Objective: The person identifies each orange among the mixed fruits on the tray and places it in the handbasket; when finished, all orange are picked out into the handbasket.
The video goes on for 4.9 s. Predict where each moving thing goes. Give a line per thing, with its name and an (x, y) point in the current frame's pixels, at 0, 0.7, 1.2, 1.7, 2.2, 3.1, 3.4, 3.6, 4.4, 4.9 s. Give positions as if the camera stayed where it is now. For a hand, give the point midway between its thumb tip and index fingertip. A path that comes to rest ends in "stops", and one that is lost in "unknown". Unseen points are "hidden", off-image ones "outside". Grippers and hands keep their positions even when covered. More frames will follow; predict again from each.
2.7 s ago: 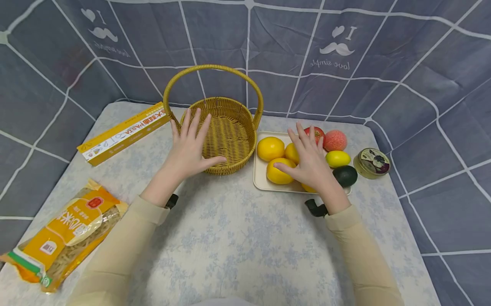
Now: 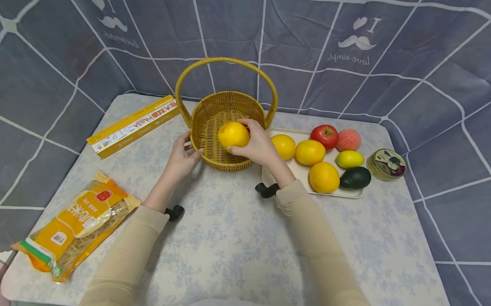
orange: (233, 136) (213, 135) (215, 137) (222, 133) stops
orange: (324, 178) (324, 178) (324, 178) (324, 178) (324, 178) (324, 178) (326, 177) (326, 177) (324, 176) (330, 170)
right hand: (231, 133) (209, 134) (211, 134) (253, 136) (312, 154) (327, 168) (326, 170) (325, 171) (324, 171) (330, 164)

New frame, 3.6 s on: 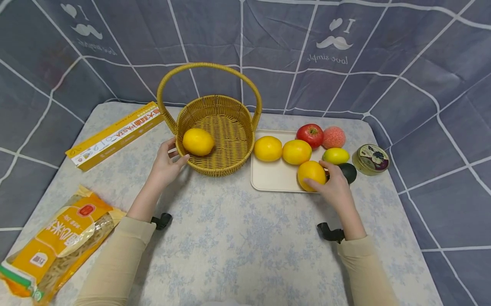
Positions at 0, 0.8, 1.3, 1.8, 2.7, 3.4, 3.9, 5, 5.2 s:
orange: (311, 176) (311, 175) (316, 168) (271, 147) (215, 153) (205, 155) (204, 154) (210, 155) (210, 155)
right hand: (312, 170) (311, 170) (315, 163) (271, 142) (210, 150) (201, 153) (200, 152) (266, 146) (279, 145)

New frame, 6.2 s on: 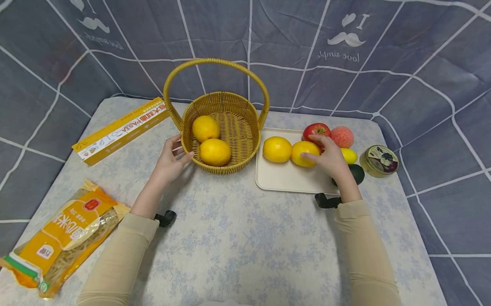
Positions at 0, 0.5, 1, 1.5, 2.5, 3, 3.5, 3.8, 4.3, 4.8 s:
orange: (305, 154) (305, 156) (306, 158) (306, 158) (261, 131) (241, 136) (231, 134) (230, 137) stops
right hand: (303, 144) (303, 150) (304, 155) (304, 154) (261, 127) (238, 132) (229, 130) (228, 133) (231, 133) (255, 130)

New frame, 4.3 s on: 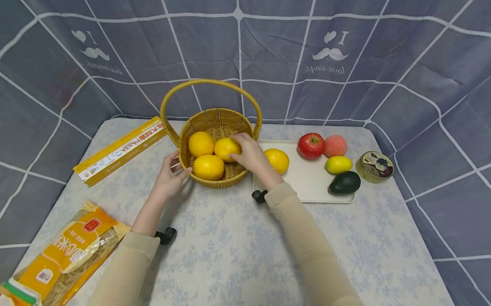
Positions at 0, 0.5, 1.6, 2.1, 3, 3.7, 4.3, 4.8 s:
orange: (227, 150) (216, 149) stops
orange: (276, 162) (276, 162) (276, 162) (273, 162) (273, 162) (281, 156) (273, 151) (254, 153)
right hand: (226, 145) (249, 141) (276, 159) (274, 161) (274, 161) (283, 153) (275, 149) (254, 150)

